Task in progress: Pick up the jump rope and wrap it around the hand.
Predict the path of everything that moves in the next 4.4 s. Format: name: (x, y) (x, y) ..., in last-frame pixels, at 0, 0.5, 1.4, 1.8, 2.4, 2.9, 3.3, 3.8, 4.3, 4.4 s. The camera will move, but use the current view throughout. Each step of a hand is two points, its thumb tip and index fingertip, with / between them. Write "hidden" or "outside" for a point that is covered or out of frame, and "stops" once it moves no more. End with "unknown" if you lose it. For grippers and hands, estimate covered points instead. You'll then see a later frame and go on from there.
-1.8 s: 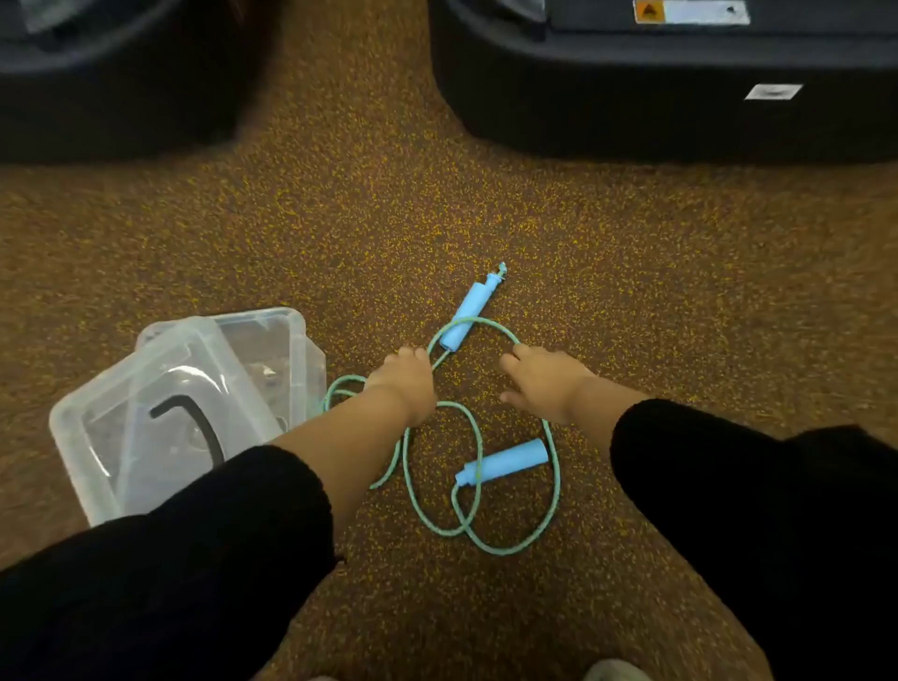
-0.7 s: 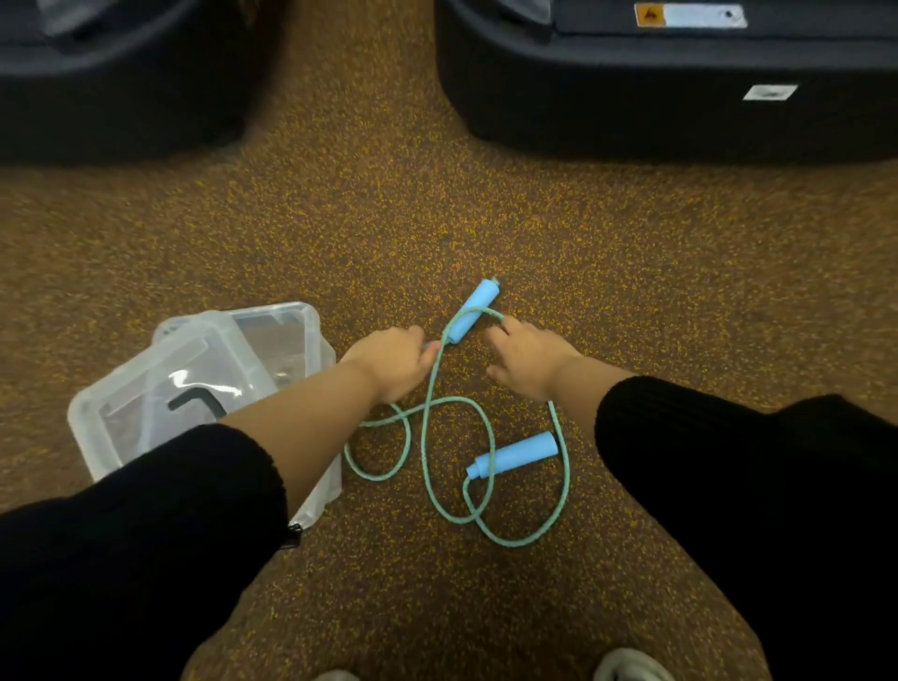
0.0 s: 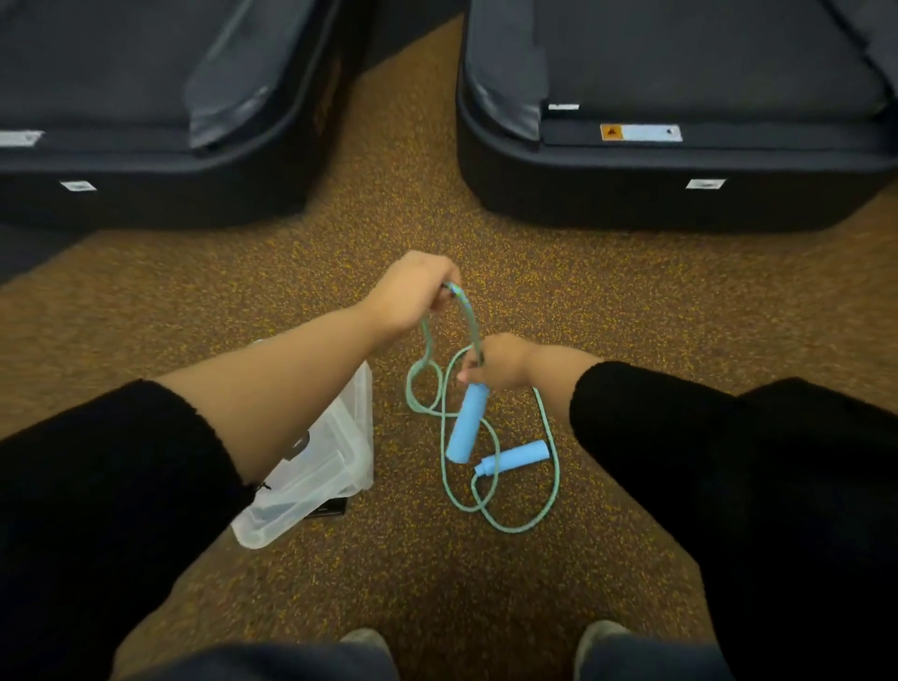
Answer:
green jump rope with blue handles: (469, 418) (490, 428) (543, 468) (539, 474) (531, 415) (553, 408) (527, 416) (501, 413) (497, 361) (494, 354)
left hand: (449, 280)/(451, 307) (387, 252)/(423, 288) (430, 255)/(449, 293) unknown
right hand: (457, 376)/(466, 383) (455, 322)/(461, 391) (457, 447)/(367, 345) (461, 466)/(386, 396) (484, 374)/(385, 248) (520, 353)/(445, 250) (511, 418)/(442, 359) (477, 406)/(366, 374) (477, 339)/(327, 233) (480, 304)/(339, 204)

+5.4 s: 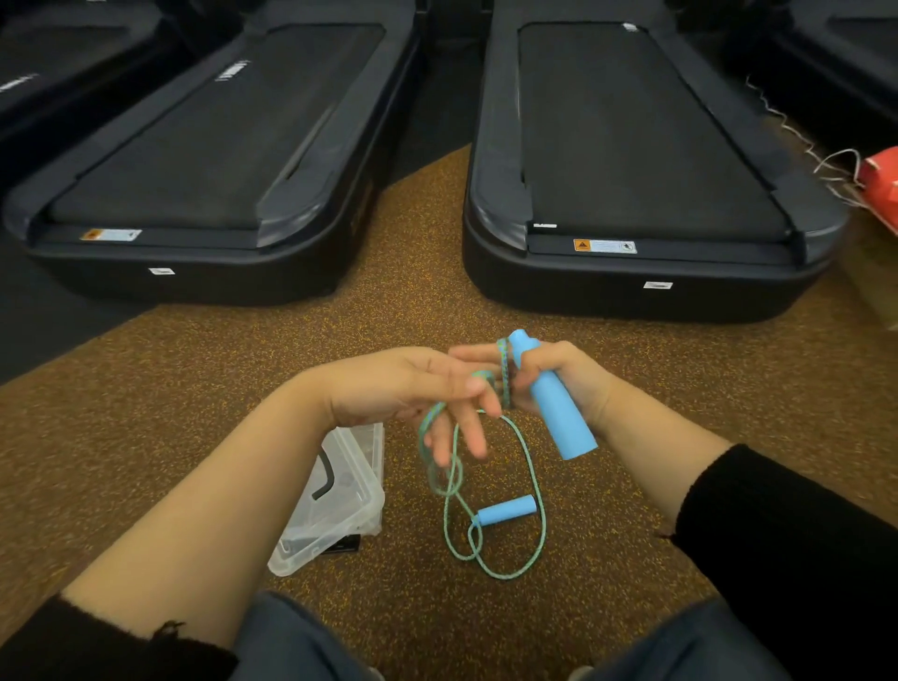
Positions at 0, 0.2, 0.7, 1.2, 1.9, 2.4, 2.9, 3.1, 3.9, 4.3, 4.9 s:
green jump rope with blue handles: (505, 414) (504, 420) (483, 432) (505, 377) (516, 374) (510, 416) (501, 425) (509, 409) (519, 360) (520, 367) (511, 416)
left hand: (491, 386)/(500, 418) (483, 342)/(475, 384) (446, 312)/(442, 344) (483, 380)/(486, 402) (509, 412)/(512, 430) (495, 358)/(498, 388) (433, 304)/(434, 342) (453, 318)/(453, 361) (528, 390)/(524, 417) (523, 397)/(505, 423) (504, 350)/(489, 380)
right hand: (515, 389)/(457, 360) (506, 413)/(457, 398) (480, 429)/(408, 416) (519, 336)/(443, 297) (553, 324)/(490, 289) (535, 407)/(494, 389) (512, 407)/(443, 399) (535, 384)/(476, 359) (557, 319)/(471, 288) (545, 336)/(470, 304) (518, 416)/(456, 395)

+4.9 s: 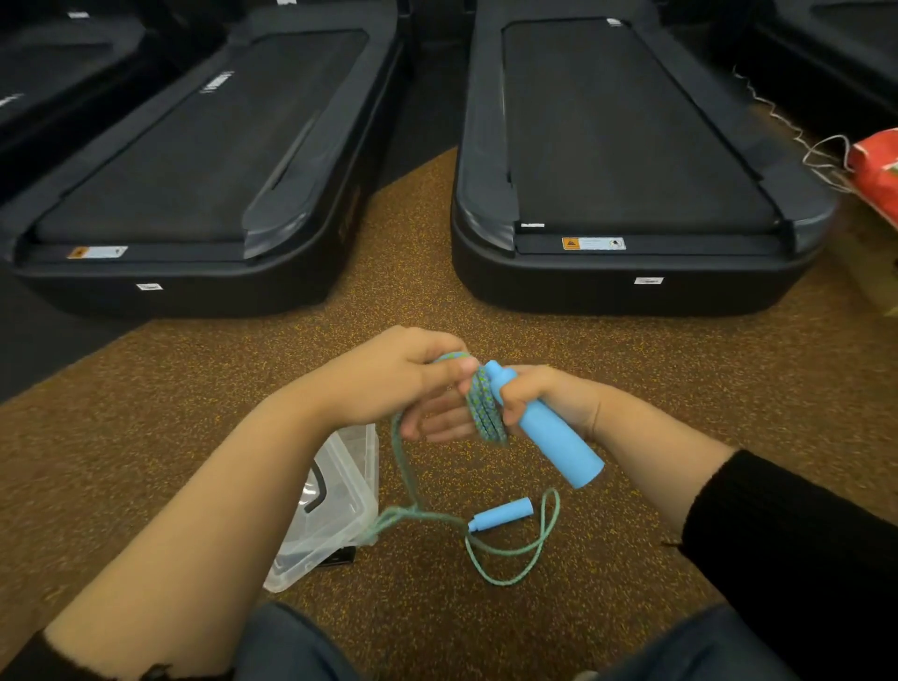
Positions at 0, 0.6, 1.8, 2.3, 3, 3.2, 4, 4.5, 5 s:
green jump rope with blue handles: (491, 425) (491, 411) (525, 356) (507, 390) (505, 432) (502, 412) (494, 361) (490, 387) (481, 436)
left hand: (481, 358)/(467, 389) (459, 327)/(447, 359) (520, 401)/(507, 426) (506, 403)/(492, 422) (461, 361)/(468, 377) (449, 366)/(452, 385) (480, 423)/(488, 447) (479, 428)/(479, 447) (468, 407)/(444, 414)
right hand: (498, 426)/(437, 405) (530, 392)/(447, 371) (556, 318)/(475, 294) (517, 377)/(452, 359) (522, 415)/(451, 408) (521, 379)/(448, 369) (526, 325)/(449, 296) (505, 364)/(444, 339) (492, 431)/(460, 439)

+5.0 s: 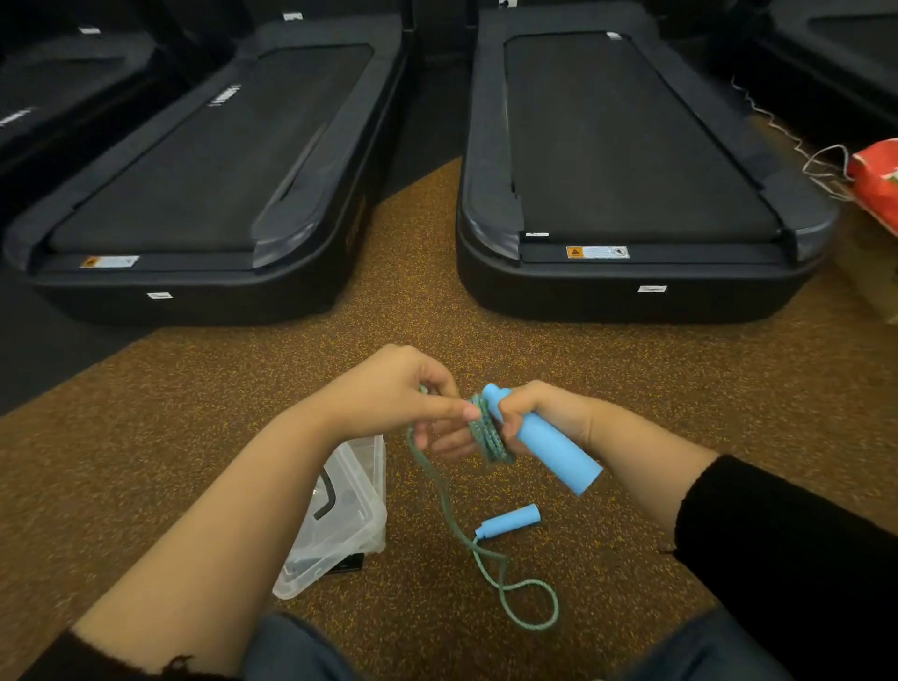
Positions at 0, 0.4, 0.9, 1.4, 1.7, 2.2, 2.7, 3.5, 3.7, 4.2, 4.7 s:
green jump rope with blue handles: (494, 442) (480, 461) (469, 443) (490, 355) (501, 336) (507, 339) (503, 360) (487, 430) (491, 428) (502, 380) (525, 344)
left hand: (481, 414)/(458, 420) (462, 369)/(444, 368) (445, 331)/(447, 341) (455, 358)/(453, 390) (480, 370)/(488, 399) (478, 370)/(487, 384) (488, 387)/(468, 403) (476, 362)/(462, 381) (473, 347)/(452, 373) (461, 390)/(470, 397) (506, 401)/(508, 419)
right hand: (505, 437)/(472, 445) (494, 469)/(425, 487) (473, 424)/(397, 439) (498, 321)/(423, 292) (533, 305)/(463, 264) (538, 311)/(470, 281) (521, 339)/(461, 311) (509, 431)/(435, 428) (521, 429)/(482, 424) (514, 357)/(445, 344) (551, 320)/(477, 295)

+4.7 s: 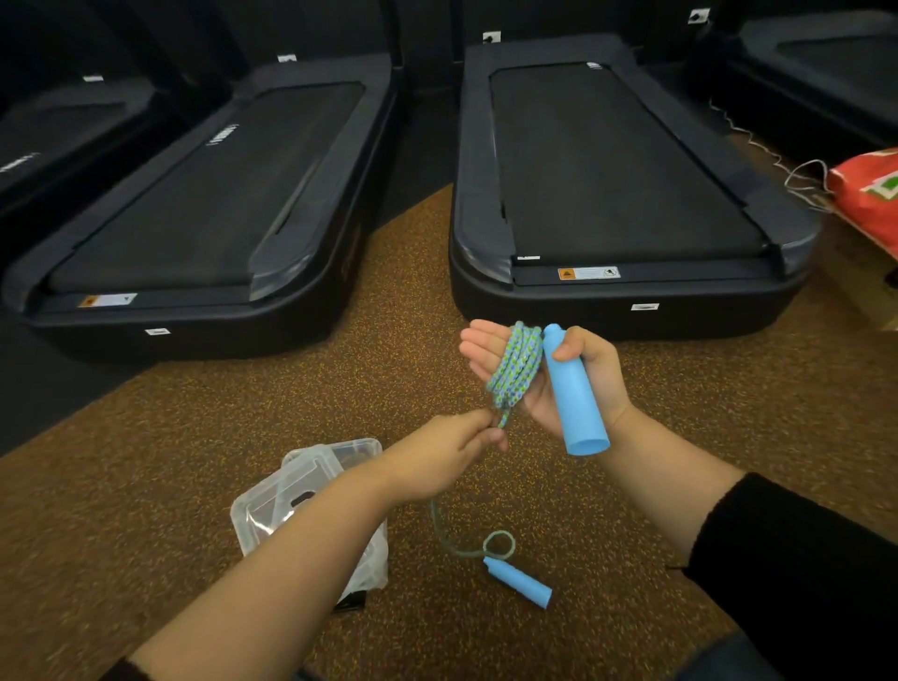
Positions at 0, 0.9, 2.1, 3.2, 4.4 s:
green jump rope with blue handles: (518, 374) (495, 413) (505, 450) (500, 384) (477, 477)
left hand: (503, 430)/(505, 449) (482, 421)/(475, 447) (452, 392)/(444, 417) (487, 430)/(486, 455) (459, 404)/(446, 438)
right hand: (541, 351)/(469, 326) (505, 414)/(450, 393) (521, 427)/(446, 433) (531, 362)/(450, 342) (486, 480)/(424, 480)

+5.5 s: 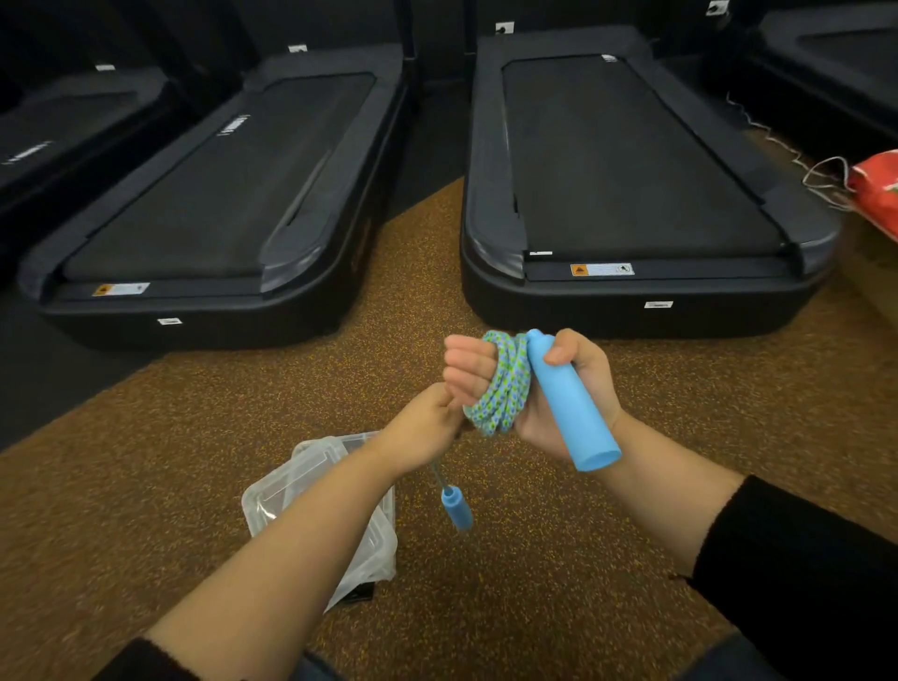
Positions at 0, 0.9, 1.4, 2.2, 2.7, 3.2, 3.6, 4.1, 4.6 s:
green jump rope with blue handles: (508, 389) (517, 383) (503, 425) (497, 447) (501, 419) (512, 410) (514, 410) (523, 405) (522, 390)
left hand: (470, 403)/(476, 424) (504, 426)/(502, 449) (497, 420)/(479, 442) (480, 390)/(460, 399) (471, 351)/(463, 410) (488, 353)/(482, 404) (482, 348)/(473, 402) (500, 352)/(488, 407) (499, 330)/(481, 387)
right hand: (509, 345)/(450, 348) (533, 364)/(472, 347) (510, 425)/(476, 412) (519, 446)/(453, 446) (509, 401)/(442, 388) (519, 396)/(458, 384) (535, 392)/(472, 382) (530, 381)/(482, 382) (520, 387)/(479, 378)

